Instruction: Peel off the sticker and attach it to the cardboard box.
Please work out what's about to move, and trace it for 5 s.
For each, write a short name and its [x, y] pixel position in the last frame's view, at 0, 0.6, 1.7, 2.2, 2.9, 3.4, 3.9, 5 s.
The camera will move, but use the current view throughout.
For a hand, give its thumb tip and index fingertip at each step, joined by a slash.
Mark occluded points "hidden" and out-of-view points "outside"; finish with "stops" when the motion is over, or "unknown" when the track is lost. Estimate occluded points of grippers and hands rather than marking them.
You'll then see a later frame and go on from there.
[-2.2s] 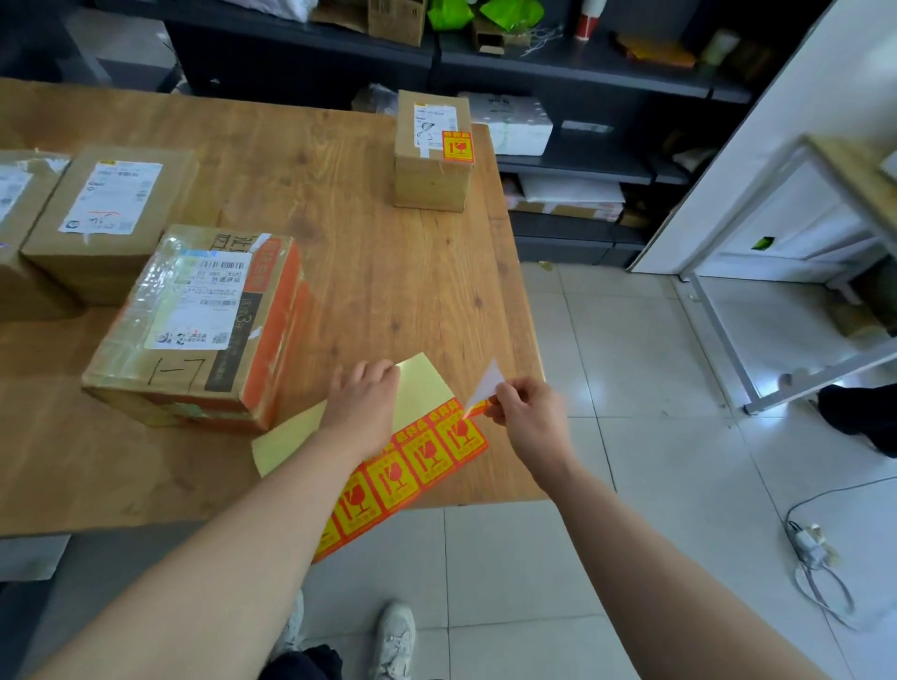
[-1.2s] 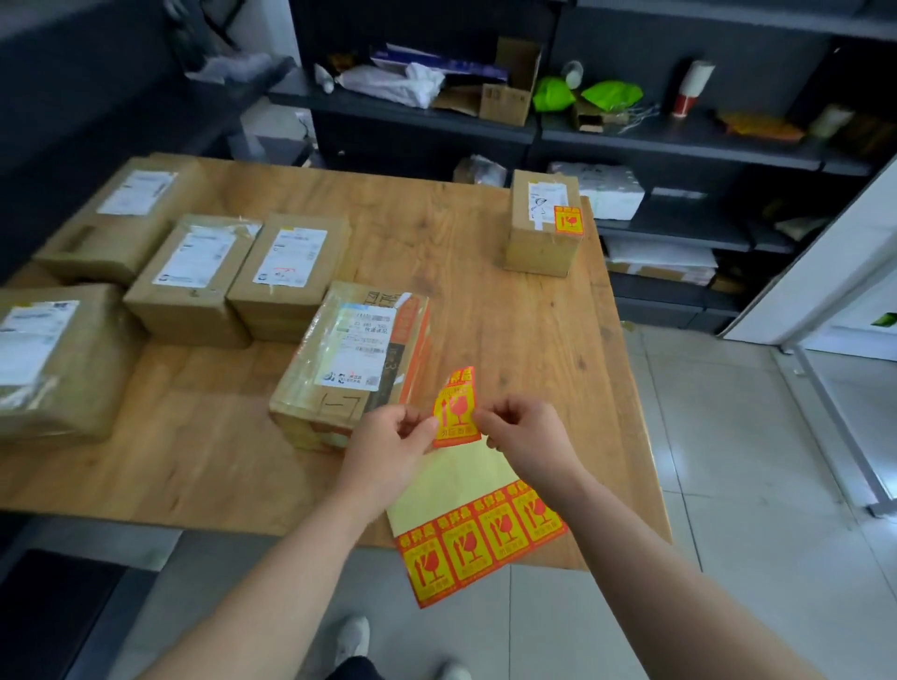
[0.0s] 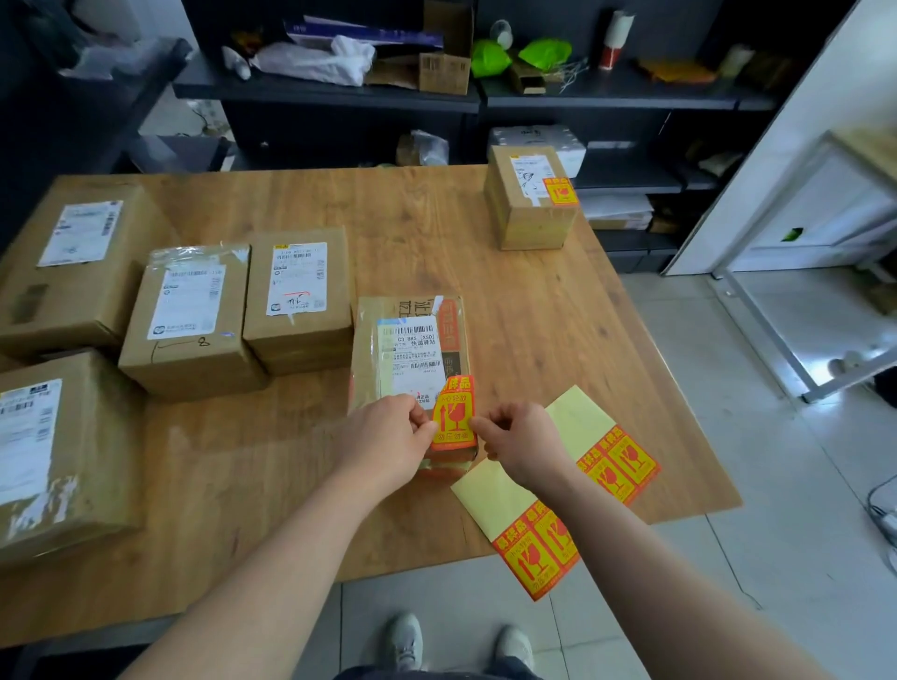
cardboard box with orange side: [412, 367] [412, 367] [412, 367] [412, 367] [450, 279] [454, 188] [445, 190] [444, 196]
brown box with red-marked white label: [300, 296] [300, 296] [300, 296] [300, 296] [300, 296] [300, 296] [300, 296] [318, 297]
red and yellow fragile sticker: [453, 414] [452, 414] [448, 412] [439, 407] [489, 300] [485, 193] [472, 194] [473, 192]
left hand: [436, 411]/[425, 419] [437, 414]/[420, 407] [427, 419]/[421, 367] [404, 411]/[382, 357] [430, 301]/[397, 274] [439, 197]/[423, 189] [433, 194]/[415, 185] [304, 334]/[269, 297]
right hand: [473, 413]/[477, 435] [472, 418]/[486, 411] [452, 415]/[454, 368] [430, 431]/[439, 373] [493, 291]/[492, 278] [488, 188]/[487, 191] [473, 195]/[476, 192] [355, 325]/[358, 311]

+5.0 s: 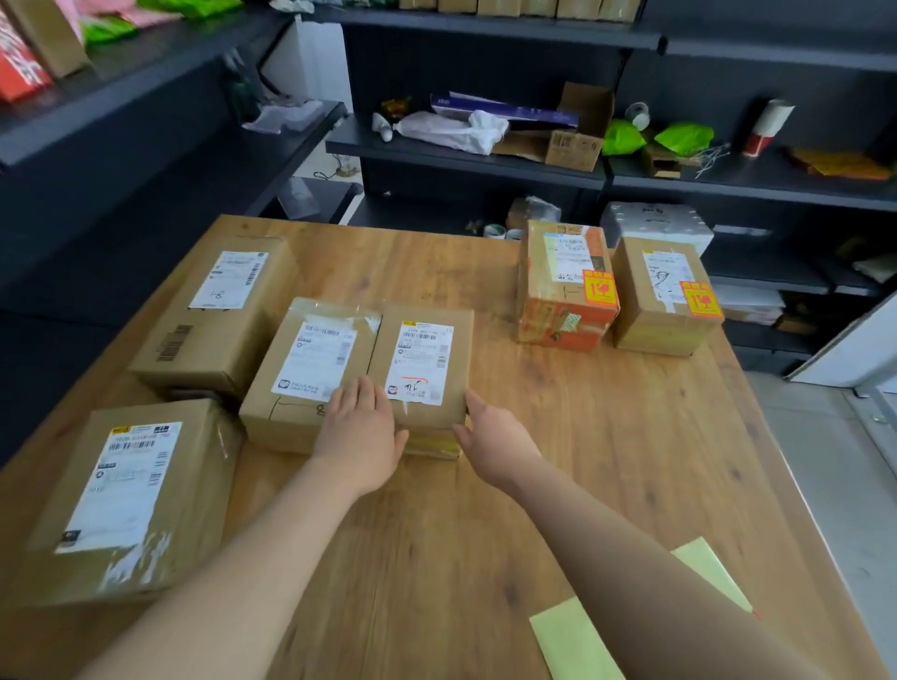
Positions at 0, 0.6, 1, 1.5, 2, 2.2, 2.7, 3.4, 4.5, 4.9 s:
brown box with red-marked white label: [422, 376] [452, 476] [450, 491] stops
yellow sticker backing sheet: [631, 624] [631, 624] [631, 624] [594, 614] [584, 611] [587, 612] [593, 615] [592, 620] [616, 630] [635, 641]
left hand: [405, 423]/[378, 375] [420, 548]/[406, 497] [451, 592]/[434, 540] outside/[669, 611] [709, 676]/[688, 599] [711, 675]/[693, 599] [716, 675]/[696, 593] [742, 654]/[724, 577] [736, 650]/[720, 573] [748, 653]/[729, 587]
right hand: [457, 422]/[461, 404] [492, 553]/[500, 526] [545, 570]/[551, 522] [762, 654]/[739, 611] [760, 633]/[748, 618] [763, 628]/[752, 612] [761, 636]/[755, 628] [758, 614]/[756, 613] [810, 634]/[813, 643] outside/[896, 612]

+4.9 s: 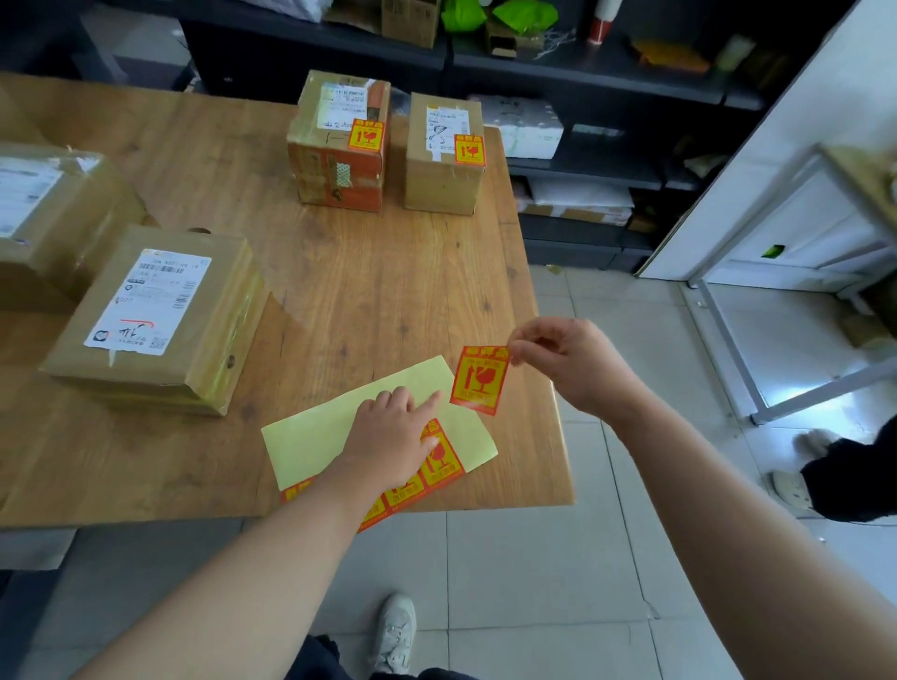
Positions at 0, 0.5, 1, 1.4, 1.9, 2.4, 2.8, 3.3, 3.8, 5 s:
red and yellow fragile sticker: [481, 379] [345, 382] [158, 344] [135, 334] [148, 337] [152, 339] [154, 340] [158, 343] [149, 342] [153, 334]
red and yellow fragile sticker: [439, 456] [410, 452] stops
left hand: [441, 423]/[440, 380] [331, 382]/[335, 395] [156, 357]/[151, 375] [140, 331]/[133, 353] [143, 322]/[136, 343] [142, 320]/[135, 344] [147, 325]/[137, 343] [152, 354]/[169, 321] [150, 360]/[157, 300] [115, 349]/[117, 301]
right hand: [511, 343]/[506, 352] [372, 333]/[371, 343] [212, 337]/[221, 358] [187, 345]/[187, 366] [196, 347]/[199, 366] [198, 345]/[204, 361] [198, 352]/[202, 366] [174, 342]/[199, 309] [164, 362]/[202, 312] [118, 382]/[145, 323]

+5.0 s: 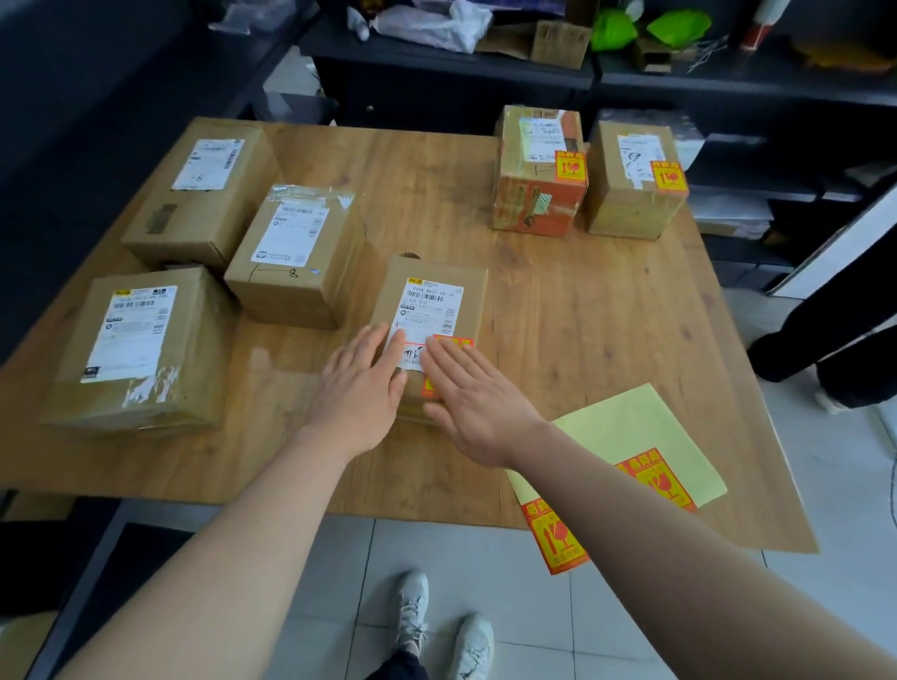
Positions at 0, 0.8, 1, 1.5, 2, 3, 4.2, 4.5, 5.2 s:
brown box with red-marked white label: [428, 332] [438, 210] [440, 162] [448, 161] [445, 150] [444, 162] stops
clear-taped brown box marked 8: [296, 252] [296, 252] [296, 252] [296, 252] [296, 252] [328, 268] [384, 354] [381, 362] [381, 362]
yellow sticker backing sheet: [617, 472] [617, 472] [617, 472] [617, 472] [617, 472] [617, 472] [617, 472] [602, 477] [574, 471]
red and yellow fragile sticker: [443, 358] [467, 216] [465, 166] [467, 163] stops
red and yellow fragile sticker: [660, 484] [660, 484] [660, 484] [660, 484] [660, 484] [660, 484] [660, 484] [663, 479] [661, 506]
left hand: [403, 367]/[397, 325] [421, 228]/[392, 209] [420, 176]/[399, 160] [425, 165]/[409, 151] [416, 155]/[404, 146] [285, 292]/[256, 266] [432, 417]/[417, 359] [554, 503]/[543, 446] [600, 510]/[563, 419]
right hand: [428, 400]/[426, 346] [468, 225]/[475, 204] [465, 169]/[480, 145] [463, 163]/[476, 159] [454, 163]/[463, 153] [323, 293]/[335, 263] [534, 432]/[553, 392] [645, 488]/[667, 439] [665, 489]/[688, 461]

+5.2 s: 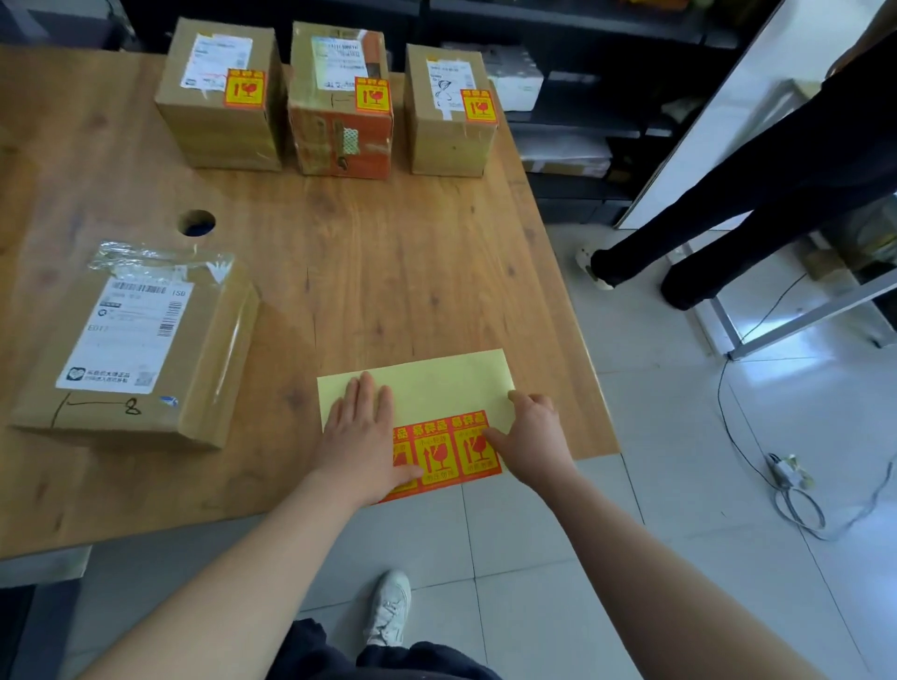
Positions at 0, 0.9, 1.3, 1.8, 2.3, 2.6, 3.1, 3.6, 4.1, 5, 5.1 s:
yellow sticker backing sheet: [418, 425] [401, 371] [425, 358] [434, 386] [408, 363] [373, 367] [369, 382] [376, 385] [342, 386] [297, 310] [302, 319]
red and yellow fragile sticker: [475, 446] [449, 406] [428, 391] [401, 407] [397, 398] [381, 423] [376, 429] [383, 438] [384, 422] [438, 315] [444, 323]
left hand: [427, 461]/[386, 376] [412, 401]/[344, 353] [404, 402]/[381, 367] [389, 389]/[396, 396] [386, 407]/[386, 372] [359, 369]/[383, 380] [347, 365]/[385, 395] [356, 368]/[386, 411] [322, 371]/[345, 398] [299, 328]/[289, 287] [332, 349]/[332, 299]
right hand: [487, 427]/[510, 395] [446, 392]/[439, 381] [426, 392]/[417, 374] [419, 390]/[430, 372] [403, 397]/[403, 354] [382, 420]/[381, 366] [375, 406]/[374, 388] [382, 405]/[386, 382] [396, 406]/[397, 413] [485, 298]/[478, 306] [490, 297]/[483, 304]

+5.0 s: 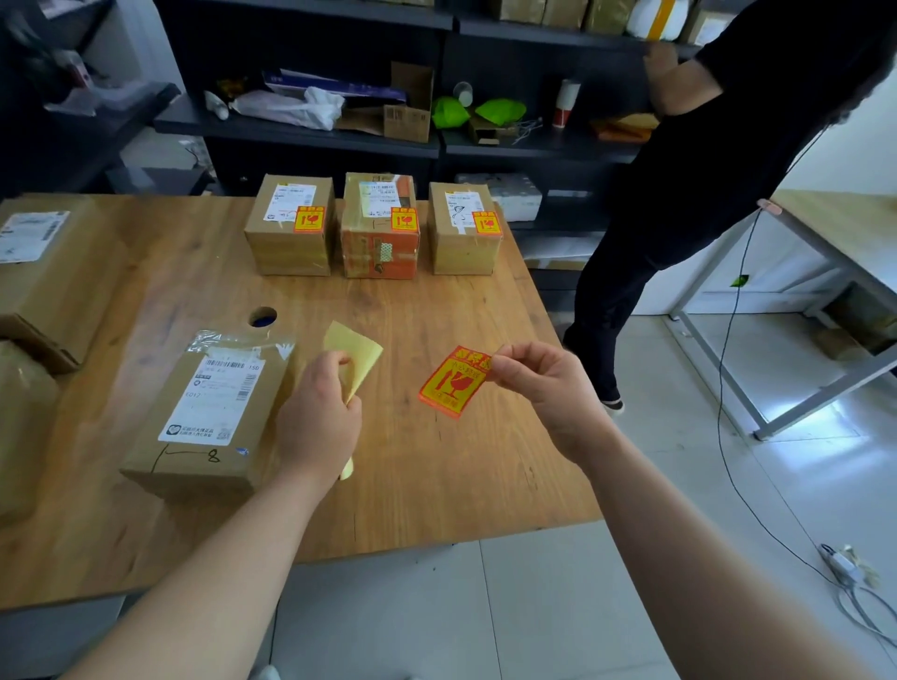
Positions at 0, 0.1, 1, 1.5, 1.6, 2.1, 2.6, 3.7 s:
yellow sticker backing sheet: [348, 376] [350, 384] [354, 426] stops
red and yellow fragile sticker: [457, 380] [463, 385] [254, 394] [211, 400] [219, 408] [234, 430] stops
left hand: [348, 391]/[342, 359] [371, 409]/[373, 369] [234, 403]/[235, 407] [192, 420]/[185, 412] [198, 425]/[194, 417] [211, 430]/[208, 430] [217, 444]/[213, 436] [212, 448]/[233, 416]
right hand: [493, 361]/[488, 367] [497, 360]/[492, 367] [286, 383]/[292, 388] [234, 410]/[233, 430] [241, 420]/[236, 439] [254, 437]/[242, 467] [257, 444]/[257, 463] [240, 447]/[258, 413]

